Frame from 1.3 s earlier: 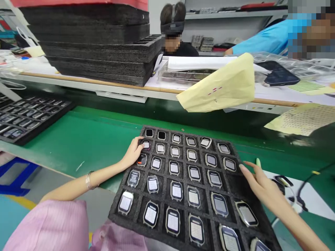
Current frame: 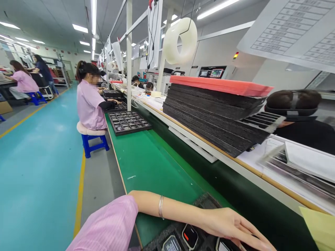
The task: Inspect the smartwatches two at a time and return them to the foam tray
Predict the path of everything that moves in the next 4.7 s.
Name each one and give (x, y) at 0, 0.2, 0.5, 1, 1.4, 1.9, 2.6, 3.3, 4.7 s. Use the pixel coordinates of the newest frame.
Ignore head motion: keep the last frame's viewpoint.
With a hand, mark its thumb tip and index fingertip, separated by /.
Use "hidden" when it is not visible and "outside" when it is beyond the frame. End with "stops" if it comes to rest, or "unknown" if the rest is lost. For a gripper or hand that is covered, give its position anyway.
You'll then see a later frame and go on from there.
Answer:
left hand: outside/(272, 250) outside outside outside outside outside outside outside outside

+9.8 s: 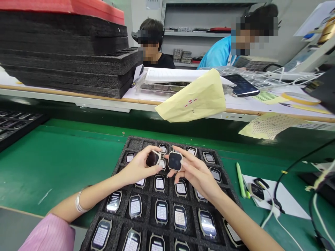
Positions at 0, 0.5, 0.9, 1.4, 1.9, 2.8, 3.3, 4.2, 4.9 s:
right hand: (181, 161)/(173, 146) (181, 166)/(173, 152) (183, 167)/(175, 153) (182, 166)/(175, 153) (182, 167)/(174, 154) (180, 165)/(173, 154) (182, 164)/(175, 153) (177, 163)/(172, 151) (181, 159)/(173, 150)

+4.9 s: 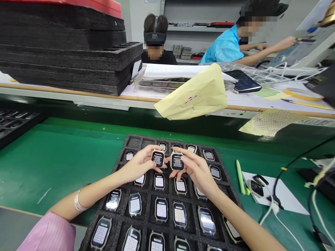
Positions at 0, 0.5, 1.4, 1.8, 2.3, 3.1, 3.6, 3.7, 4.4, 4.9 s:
silver smartwatch body: (158, 159) (158, 160) (151, 158) (151, 159) (151, 158) (151, 160) (150, 162) (150, 161) (155, 156) (172, 172)
left hand: (159, 163)/(165, 149) (162, 160)/(164, 151) (158, 163)/(160, 153) (158, 164)/(161, 153) (157, 163)/(160, 151) (158, 163)/(160, 153) (156, 166)/(159, 156) (155, 165)/(159, 154) (160, 168)/(162, 145) (176, 188)/(179, 160)
right hand: (181, 157)/(173, 148) (181, 156)/(172, 148) (179, 158)/(173, 147) (179, 157)/(173, 147) (178, 157)/(172, 146) (178, 157)/(171, 149) (177, 157)/(171, 148) (177, 157)/(170, 149) (178, 156)/(172, 147) (179, 172)/(166, 176)

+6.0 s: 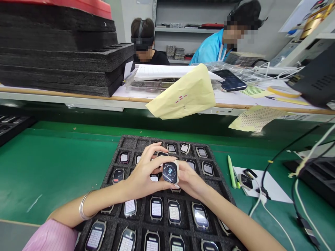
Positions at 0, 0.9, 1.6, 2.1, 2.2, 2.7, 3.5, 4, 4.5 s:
silver smartwatch body: (170, 173) (170, 173) (172, 175) (167, 181) (166, 179) (163, 165) (165, 169) (152, 159) (150, 158)
silver smartwatch body: hidden hidden hidden hidden hidden (172, 151) (171, 151) (175, 155) (176, 158)
left hand: (175, 186)/(176, 160) (174, 187)/(176, 160) (173, 186)/(176, 161) (164, 185)/(169, 167) (165, 185)/(170, 166) (164, 172)/(169, 154) (166, 176)/(173, 160) (160, 173)/(160, 148) (153, 157)/(156, 148)
right hand: (177, 171)/(162, 169) (177, 172)/(162, 172) (177, 173)/(162, 171) (178, 192)/(165, 178) (176, 186)/(164, 178) (169, 162)/(163, 153) (165, 168)/(161, 154) (178, 151)/(177, 135) (178, 152)/(172, 144)

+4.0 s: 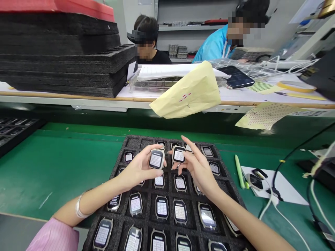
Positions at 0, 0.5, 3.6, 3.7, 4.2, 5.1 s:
silver smartwatch body: (156, 159) (154, 158) (129, 149) (144, 152) (156, 161) (152, 157)
silver smartwatch body: (179, 155) (180, 158) (180, 162) (182, 162) (184, 161) (181, 163)
left hand: (164, 172)/(164, 148) (158, 156)/(160, 148) (144, 169)/(144, 135) (155, 165)/(153, 138) (164, 166)/(166, 145) (162, 167)/(162, 143)
right hand: (182, 150)/(181, 135) (182, 151)/(176, 143) (182, 170)/(178, 143) (184, 172)/(180, 142) (183, 158)/(179, 145) (183, 162)/(177, 146)

